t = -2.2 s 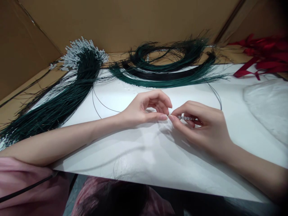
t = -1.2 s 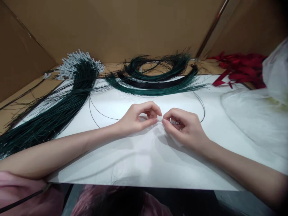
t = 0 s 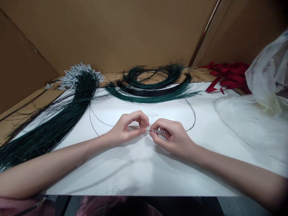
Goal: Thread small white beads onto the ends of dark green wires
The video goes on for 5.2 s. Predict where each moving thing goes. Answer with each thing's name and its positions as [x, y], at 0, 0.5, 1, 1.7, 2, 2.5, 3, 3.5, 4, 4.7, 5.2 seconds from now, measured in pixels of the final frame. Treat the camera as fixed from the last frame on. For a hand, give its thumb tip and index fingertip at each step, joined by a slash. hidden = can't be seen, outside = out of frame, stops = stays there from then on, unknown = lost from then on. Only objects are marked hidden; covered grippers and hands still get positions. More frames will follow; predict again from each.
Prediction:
dark green wire with white beads: [160, 131] [161, 132] [164, 130] [167, 129] stops
left hand: [149, 130]/[146, 128] [148, 131]/[145, 128] [146, 117]/[144, 117] [146, 118]/[145, 118] [149, 128]/[147, 121] [150, 133]/[149, 124] [149, 131]/[150, 123] [149, 130]/[150, 123] [150, 130]/[150, 122] [151, 132]/[151, 123] [151, 132]/[151, 123]
right hand: [153, 134]/[153, 136] [153, 133]/[154, 136] [154, 131]/[152, 134] [155, 130]/[153, 134] [155, 128]/[155, 132] [155, 129]/[155, 133] stops

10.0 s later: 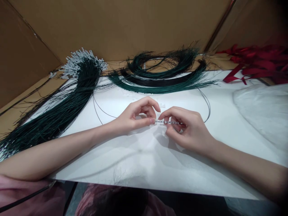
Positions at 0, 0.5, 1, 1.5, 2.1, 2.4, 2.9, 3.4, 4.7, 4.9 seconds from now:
dark green wire with white beads: [172, 122] [172, 123] [172, 122] [172, 122] [173, 125] [174, 125] [175, 124] [179, 123] stops
left hand: [158, 123]/[158, 113] [158, 122]/[158, 113] [158, 122]/[158, 114] [158, 123]/[158, 113] [155, 111]/[155, 107] [150, 105]/[149, 106] [147, 108]/[146, 109] [156, 114]/[155, 112] [159, 126]/[159, 115] [159, 125]/[159, 114]
right hand: [171, 126]/[162, 123] [172, 126]/[162, 123] [172, 125]/[162, 123] [171, 125]/[162, 124] [163, 125]/[163, 129] [163, 124]/[164, 129] [163, 123]/[164, 128] [165, 121]/[164, 125] [164, 122]/[165, 127] [164, 122]/[165, 127]

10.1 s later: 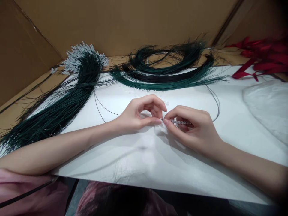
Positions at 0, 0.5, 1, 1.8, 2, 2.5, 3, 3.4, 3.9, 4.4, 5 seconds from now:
left hand: [166, 127]/[165, 113] [166, 126]/[165, 113] [166, 126]/[166, 112] [165, 121]/[167, 112] [164, 122]/[166, 113] [166, 122]/[162, 113] [164, 117]/[164, 110] [163, 121]/[164, 111] [165, 112]/[163, 113] [168, 113]/[161, 121] [166, 113]/[155, 123]
right hand: [167, 122]/[168, 127] [168, 122]/[169, 127] [168, 121]/[168, 122] [167, 121]/[167, 125] [166, 121]/[167, 126] [166, 122]/[168, 127] [168, 119]/[168, 124] [166, 120]/[167, 125] [168, 117]/[169, 120] [165, 117]/[168, 120] [161, 122]/[173, 109]

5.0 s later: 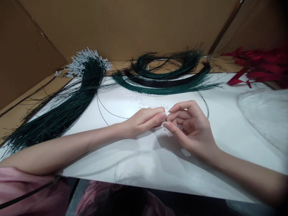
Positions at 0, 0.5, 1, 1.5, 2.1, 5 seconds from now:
dark green wire with white beads: [177, 126] [177, 125] [171, 114] [168, 117] [168, 115] hidden
left hand: [167, 117]/[156, 126] [166, 119]/[155, 125] [157, 108]/[156, 118] [165, 120]/[161, 117] [161, 116]/[158, 116] unknown
right hand: [162, 125]/[172, 113] [161, 130]/[169, 113] [175, 120]/[186, 127] [174, 120]/[180, 128] [176, 114]/[184, 121] [53, 72]/[59, 70]

